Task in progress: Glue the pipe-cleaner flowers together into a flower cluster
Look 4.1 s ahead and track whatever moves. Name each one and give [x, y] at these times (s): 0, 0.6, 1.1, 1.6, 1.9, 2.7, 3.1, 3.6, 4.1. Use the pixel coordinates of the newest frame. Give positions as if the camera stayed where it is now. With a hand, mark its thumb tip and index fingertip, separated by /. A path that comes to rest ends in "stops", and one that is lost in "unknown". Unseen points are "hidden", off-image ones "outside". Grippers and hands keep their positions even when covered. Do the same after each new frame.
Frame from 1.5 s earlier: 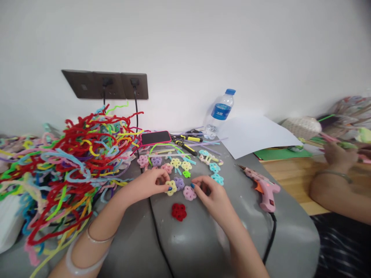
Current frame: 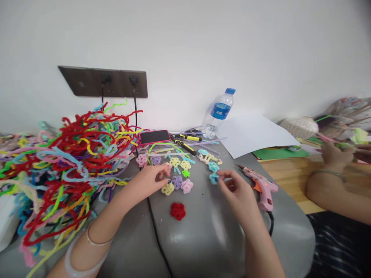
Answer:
light blue pipe-cleaner flower: [214, 178] [213, 186] [201, 205] [196, 195] [194, 196] [195, 196] [195, 196] [190, 202] [184, 202]
red pipe-cleaner flower: [177, 211] [177, 211] [177, 211] [177, 211] [178, 211] [177, 216] [167, 204] [165, 201] [170, 203]
left hand: [167, 180]/[167, 180] [167, 179]/[168, 180] [167, 179]/[167, 180] [177, 195]/[176, 191] [182, 227]/[180, 207] [178, 224]/[175, 212] [163, 203]/[161, 204] [159, 201]/[155, 201] [165, 204]/[157, 207]
right hand: [215, 179]/[216, 177] [213, 188]/[217, 182] [201, 204]/[200, 204] [197, 196]/[197, 193] [196, 195]/[194, 190] [199, 190]/[198, 187] [199, 190]/[197, 187] [195, 201]/[195, 202] [190, 204]/[194, 207]

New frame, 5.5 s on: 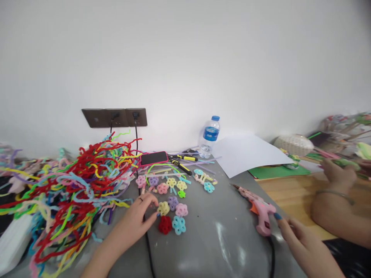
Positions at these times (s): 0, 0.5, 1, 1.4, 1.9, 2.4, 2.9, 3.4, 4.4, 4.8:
yellow pipe-cleaner flower: [163, 208] [163, 208] [164, 210] [160, 208] [139, 197] [134, 200] [155, 203] [158, 205] [156, 203] [159, 208]
pink hot glue gun: [260, 207] [262, 207] [264, 208] [223, 196] [223, 191] [227, 192] [227, 195] [224, 196] [216, 200] [208, 210]
left hand: [153, 211]/[156, 209] [156, 213]/[160, 204] [161, 213]/[162, 201] [156, 211]/[157, 201] [137, 201]/[129, 198] [135, 202]/[123, 198] [151, 208]/[150, 200] [153, 210]/[157, 207] [152, 208]/[154, 197] [154, 211]/[157, 210]

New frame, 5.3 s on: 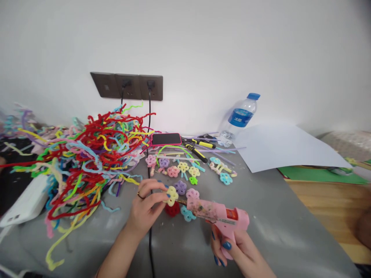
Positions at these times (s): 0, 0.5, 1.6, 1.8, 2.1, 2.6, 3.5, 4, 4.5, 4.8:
yellow pipe-cleaner flower: [172, 195] [171, 196] [172, 196] [174, 199] [175, 200] [175, 200] [174, 197] [172, 196] [168, 188] [171, 189]
pink hot glue gun: [221, 216] [225, 216] [228, 218] [227, 215] [227, 214] [229, 217] [228, 225] [235, 223] [263, 195] [268, 199]
left hand: [164, 194]/[168, 199] [164, 193]/[168, 200] [165, 194]/[168, 201] [168, 197]/[170, 203] [169, 199]/[170, 205] [168, 200]/[171, 205] [166, 197]/[168, 202] [165, 195]/[166, 199] [160, 190]/[158, 185] [163, 191]/[162, 185]
right hand: [225, 238]/[220, 255] [225, 235]/[220, 249] [227, 237]/[222, 253] [226, 234]/[224, 250] [225, 233]/[224, 247] [226, 236]/[223, 246] [227, 246]/[223, 250] [233, 242]/[219, 245] [262, 199]/[251, 214] [268, 201]/[265, 231]

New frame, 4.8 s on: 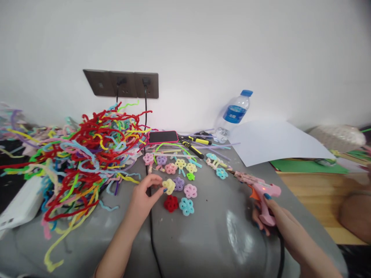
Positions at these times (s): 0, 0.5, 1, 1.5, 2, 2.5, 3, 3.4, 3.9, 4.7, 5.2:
pink hot glue gun: [261, 190] [260, 189] [264, 193] [280, 199] [279, 203] stops
left hand: [162, 187]/[160, 182] [162, 189]/[165, 187] stops
right hand: [261, 192]/[258, 221] [262, 190]/[257, 215] [263, 194]/[262, 220] [279, 197]/[272, 218] [278, 204]/[292, 244] [285, 211]/[294, 239] [190, 186]/[181, 186] [180, 180]/[175, 180] [183, 181]/[181, 183] [183, 180]/[181, 185] [182, 179]/[178, 182]

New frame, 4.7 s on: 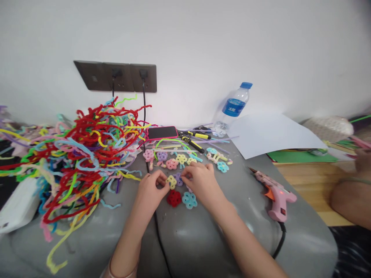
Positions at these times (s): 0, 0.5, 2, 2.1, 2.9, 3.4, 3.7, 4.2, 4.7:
right hand: [185, 175]/[183, 180] [183, 174]/[180, 177] [205, 185]/[204, 192] [205, 185]/[204, 191] [206, 183]/[205, 190] [194, 175]/[190, 176] [181, 176]/[178, 175] [184, 177]/[180, 177] [186, 174]/[181, 166]

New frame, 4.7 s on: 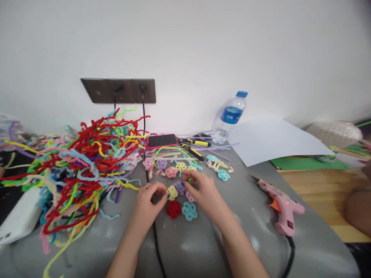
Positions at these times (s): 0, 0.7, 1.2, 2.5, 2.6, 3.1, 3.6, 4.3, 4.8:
yellow pipe-cleaner flower: [172, 192] [170, 191] [167, 191] [166, 196] [166, 196] [163, 194] [164, 194] [166, 193] [169, 191]
purple pipe-cleaner flower: [180, 188] [178, 186] [177, 188] [176, 194] [176, 194] [174, 194] [175, 193] [176, 191] [179, 187]
right hand: [186, 183]/[180, 174] [184, 186]/[179, 185] [184, 188]/[178, 187] [182, 193]/[177, 194] [182, 193]/[177, 194] [179, 193]/[175, 196] [178, 192]/[173, 194] [179, 190]/[175, 194] [184, 188]/[180, 185]

